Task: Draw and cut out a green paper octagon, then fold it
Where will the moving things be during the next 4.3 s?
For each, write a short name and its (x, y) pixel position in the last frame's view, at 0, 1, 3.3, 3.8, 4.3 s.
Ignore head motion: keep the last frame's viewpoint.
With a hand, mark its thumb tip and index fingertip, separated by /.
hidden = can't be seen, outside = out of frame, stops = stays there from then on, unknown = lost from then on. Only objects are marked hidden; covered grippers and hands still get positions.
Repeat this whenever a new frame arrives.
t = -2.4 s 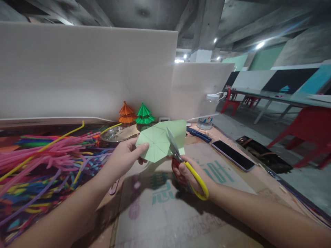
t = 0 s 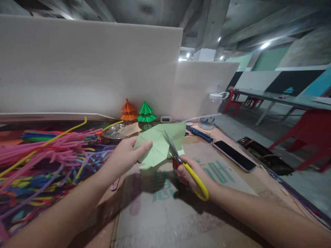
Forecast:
left hand: (156, 143)/(149, 150) (155, 143)/(149, 150) (152, 141)/(152, 143) (152, 142)/(153, 140) (152, 142)/(154, 140)

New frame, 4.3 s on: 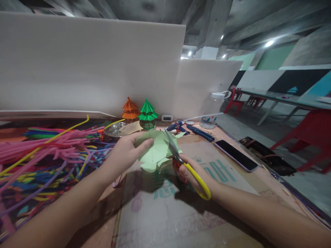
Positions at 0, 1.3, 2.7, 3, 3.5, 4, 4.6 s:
left hand: (154, 140)/(156, 139) (155, 140)/(156, 139) (154, 141)/(152, 145) (154, 141)/(151, 147) (155, 141)/(153, 147) (155, 141)/(150, 150) (154, 140)/(150, 148)

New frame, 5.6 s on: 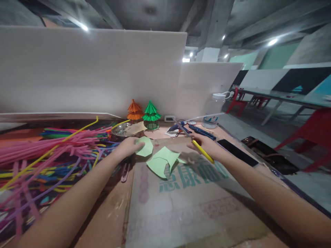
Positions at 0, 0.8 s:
green paper offcut: (163, 162) (170, 156)
left hand: (145, 144)/(143, 142) (171, 160)/(171, 153)
right hand: (186, 146)/(184, 139) (170, 175)/(169, 146)

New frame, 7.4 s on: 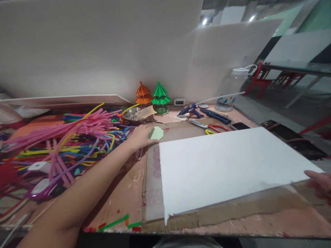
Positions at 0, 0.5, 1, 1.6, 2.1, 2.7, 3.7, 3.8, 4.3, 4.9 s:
green paper octagon: (156, 134) (157, 130) (185, 150) (184, 155) (180, 153) (160, 156) (161, 159) (161, 159) (161, 158) (192, 164)
white foam board: hidden (229, 167) (229, 167) (229, 167) (225, 165) (246, 130) (238, 133) stops
left hand: (157, 137)/(157, 129) (155, 137)/(156, 134) (175, 155)/(173, 146) (186, 166)/(186, 147) (182, 154)/(186, 144) (162, 151)/(167, 148) (137, 143)/(138, 139) (165, 152)/(168, 145) (157, 155)/(156, 148) (182, 160)/(180, 162)

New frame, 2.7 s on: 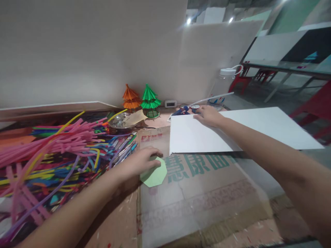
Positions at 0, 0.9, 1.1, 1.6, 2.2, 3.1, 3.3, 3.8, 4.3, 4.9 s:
green paper octagon: (154, 172) (156, 176) (156, 176) (155, 169) (190, 175) stops
white foam board: (238, 130) (230, 132) stops
left hand: (157, 160)/(162, 156) (128, 155)/(128, 150) (160, 164)/(163, 155) (151, 165)/(150, 157) (178, 170)/(176, 171) (178, 182)/(182, 178) (178, 182)/(182, 177) (176, 181)/(184, 176) (177, 181)/(183, 178) (177, 180)/(183, 179)
right hand: (193, 115)/(194, 115) (181, 159)/(175, 156) (175, 168)/(166, 150) (179, 149)/(175, 152) (181, 155)/(179, 150) (184, 168)/(185, 170) (186, 170)/(187, 173) (185, 171)/(181, 170) (188, 167)/(186, 169) (188, 167)/(186, 169)

